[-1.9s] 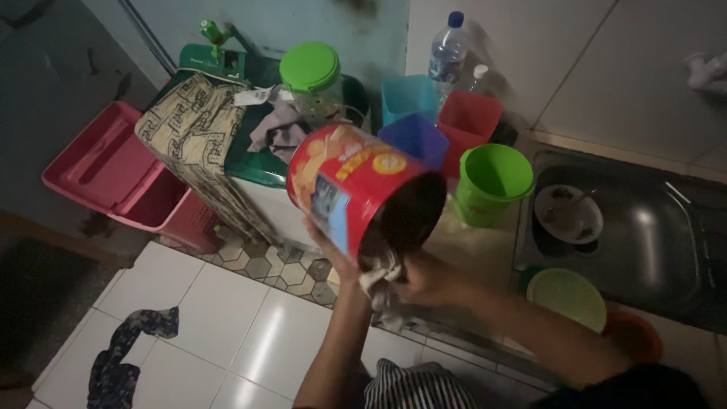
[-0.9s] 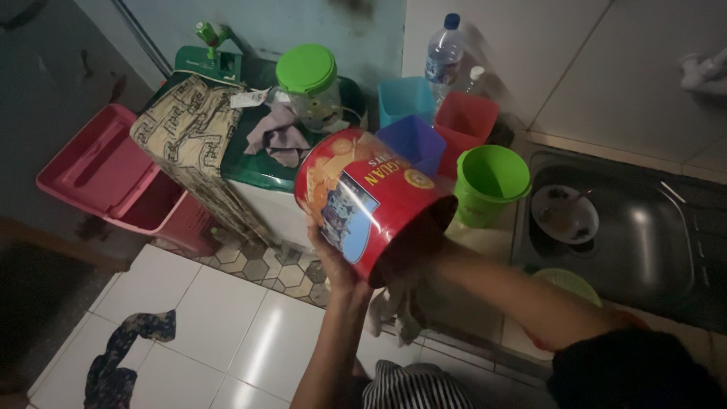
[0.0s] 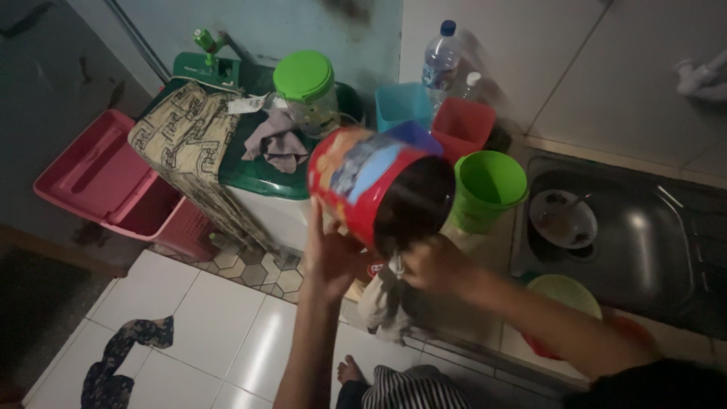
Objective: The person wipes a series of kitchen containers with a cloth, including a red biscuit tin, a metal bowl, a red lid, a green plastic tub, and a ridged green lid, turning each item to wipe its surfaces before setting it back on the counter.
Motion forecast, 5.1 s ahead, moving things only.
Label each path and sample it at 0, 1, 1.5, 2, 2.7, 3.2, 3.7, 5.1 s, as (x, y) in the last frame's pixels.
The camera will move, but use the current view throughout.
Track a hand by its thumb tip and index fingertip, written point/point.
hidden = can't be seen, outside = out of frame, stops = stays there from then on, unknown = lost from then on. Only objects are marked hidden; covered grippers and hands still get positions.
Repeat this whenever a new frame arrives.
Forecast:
red biscuit tin: (381, 187) (378, 208) (381, 207) (374, 197) (364, 204) (378, 199) (373, 212) (413, 294)
off-white wiping cloth: (386, 301) (403, 317) (402, 310) (387, 305) (388, 312) (416, 302) (413, 304) (428, 196)
left hand: (313, 207)/(354, 210) (316, 230)/(360, 202) (325, 217)/(378, 207) (310, 202)/(357, 189) (300, 225)/(331, 196) (316, 214)/(353, 190) (308, 218)/(347, 198) (338, 268)/(390, 264)
right hand: (398, 276)/(408, 261) (368, 260)/(363, 248) (373, 251)/(369, 240) (380, 287)/(370, 260) (379, 286)/(372, 283) (375, 243)/(365, 231) (391, 242)/(382, 227) (455, 183)/(443, 196)

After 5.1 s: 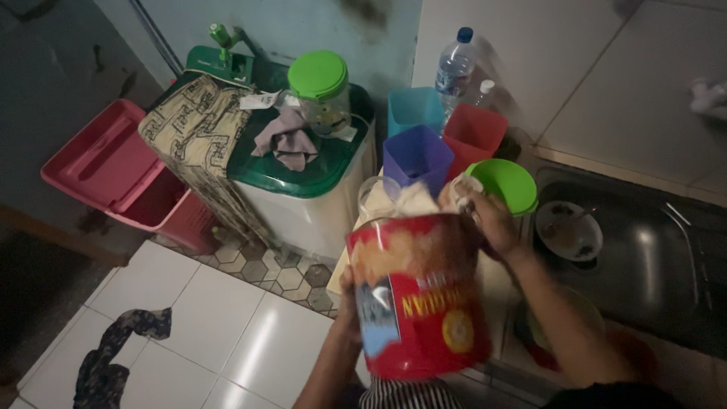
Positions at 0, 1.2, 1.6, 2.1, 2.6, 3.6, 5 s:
red biscuit tin: (418, 295) (438, 296) (418, 266) (413, 252) (424, 256) (427, 275) (410, 233)
off-white wiping cloth: (437, 198) (435, 257) (447, 268) (464, 238) (479, 220) (492, 217) (464, 298)
left hand: (344, 266)/(395, 264) (439, 356)/(413, 244) (419, 320)/(375, 218) (408, 261)/(366, 216) (420, 277)/(372, 227) (343, 261)/(390, 235) (364, 250)/(408, 235)
right hand: (465, 186)/(452, 199) (436, 293)/(428, 279) (458, 288)/(456, 277) (449, 260)/(456, 236) (466, 245)/(476, 209) (483, 226)/(473, 207) (459, 264)/(454, 240)

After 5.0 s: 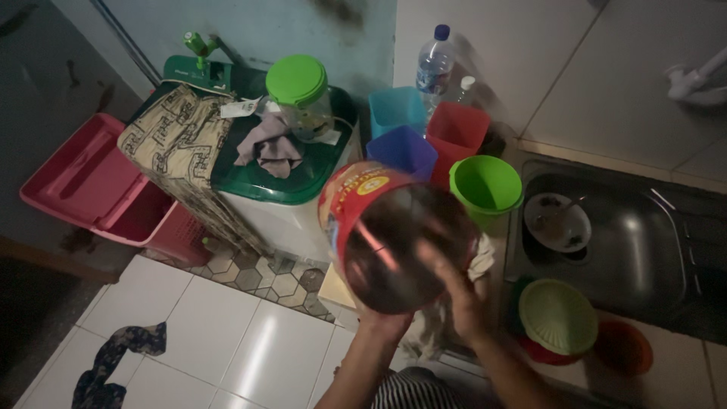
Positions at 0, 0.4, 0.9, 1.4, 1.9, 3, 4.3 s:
red biscuit tin: (395, 236) (456, 249) (431, 252) (416, 241) (471, 248) (471, 274) (455, 263)
off-white wiping cloth: (452, 298) (481, 312) (513, 219) (501, 276) (474, 347) (529, 403) (557, 378)
left hand: (351, 256)/(394, 238) (419, 312)/(336, 229) (435, 311)/(363, 233) (431, 290)/(357, 235) (486, 312)/(407, 235) (478, 323)/(425, 262) (504, 313)/(493, 305)
right hand: (445, 264)/(439, 240) (510, 220)/(507, 215) (525, 224)/(501, 209) (499, 268)/(490, 284) (493, 329)/(492, 312) (577, 390)/(548, 377) (568, 342)/(577, 336)

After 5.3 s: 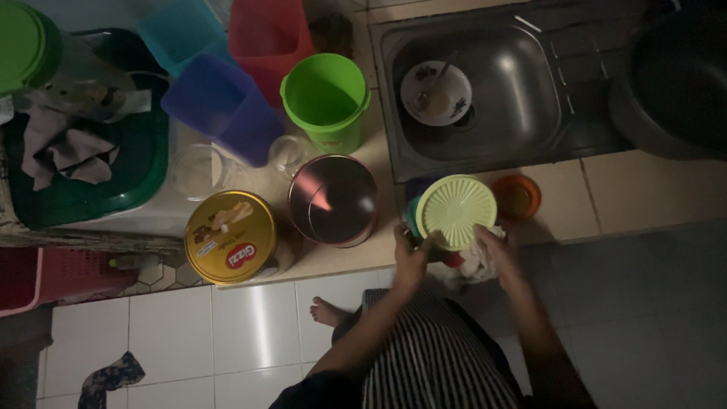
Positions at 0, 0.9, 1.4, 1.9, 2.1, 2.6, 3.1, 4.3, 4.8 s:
off-white wiping cloth: (475, 261) (472, 248) (473, 251) (481, 262) (494, 259) (489, 256) (484, 252) (490, 267) (346, 265)
round red tin lid: hidden hidden hidden (422, 206) (422, 206) (429, 207) (427, 242) (374, 284) (338, 325)
stack of plastic lids with ridged pale green top: (454, 212) (454, 194) (454, 199) (472, 204) (507, 192) (495, 189) (498, 178) (449, 205) (449, 205)
left hand: (433, 233)/(415, 222) (415, 207)/(407, 205) (433, 217)/(435, 213) (443, 221)/(428, 201) (437, 207)/(419, 197) (449, 244)/(414, 179) (418, 245)/(396, 223) (376, 282)/(377, 241) (386, 314)/(392, 295)
right hand: (476, 226)/(474, 234) (471, 212)/(467, 205) (470, 216)/(465, 215) (486, 225)/(474, 222) (513, 218)/(497, 216) (502, 217)/(492, 217) (504, 206)/(496, 208) (511, 221)/(482, 220) (329, 313)/(325, 282)

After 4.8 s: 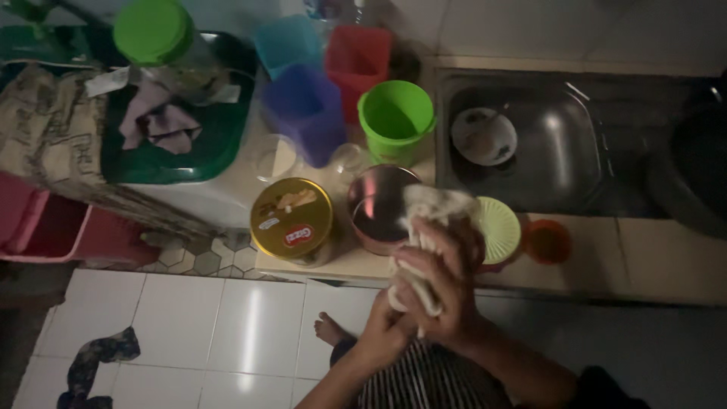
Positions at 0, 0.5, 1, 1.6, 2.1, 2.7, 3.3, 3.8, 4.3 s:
off-white wiping cloth: (425, 244) (423, 218) (406, 239) (366, 228) (362, 213) (317, 233) (310, 220) (379, 253) (293, 314)
round red tin lid: (449, 261) (322, 290) (301, 260) (265, 286) (208, 306) (270, 236) (263, 249) (249, 254) (217, 284)
left hand: (427, 313)/(435, 297) (377, 325)/(387, 285) (365, 299)/(364, 280) (331, 285)/(329, 256) (335, 292)/(338, 274) (264, 253)/(300, 227) (257, 253)/(294, 223) (233, 245)/(264, 217) (243, 280)/(293, 243)
right hand: (401, 282)/(405, 254) (428, 202)/(413, 194) (406, 239)/(400, 225) (364, 227)/(358, 211) (372, 196)/(373, 161) (300, 276)/(280, 240) (296, 269)/(279, 231) (369, 214)/(387, 187) (297, 333)/(268, 305)

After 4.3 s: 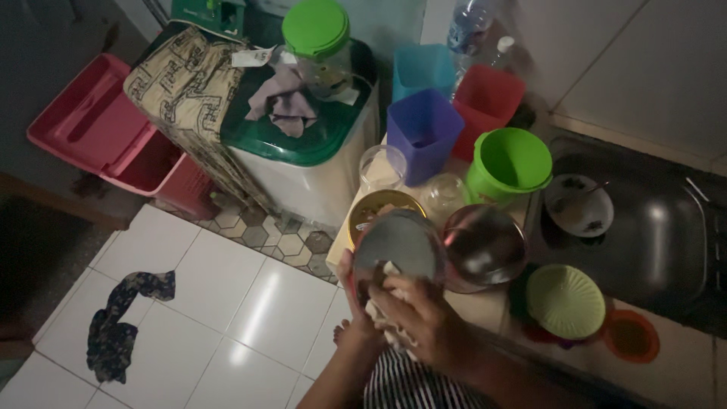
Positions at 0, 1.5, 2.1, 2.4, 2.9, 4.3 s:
off-white wiping cloth: (389, 307) (398, 284) (379, 277) (381, 297) (425, 304) (401, 268)
round red tin lid: (399, 259) (384, 262) (404, 266) (395, 261) (414, 267) (426, 242)
left hand: (345, 260)/(391, 241) (323, 252)/(375, 211) (344, 262)/(384, 245) (331, 232)/(367, 215) (336, 259)/(382, 228) (357, 274)/(403, 262)
right hand: (384, 326)/(372, 291) (400, 309)/(396, 272) (367, 327)/(364, 279) (383, 353)/(365, 311) (466, 286)/(457, 255) (393, 304)/(386, 269)

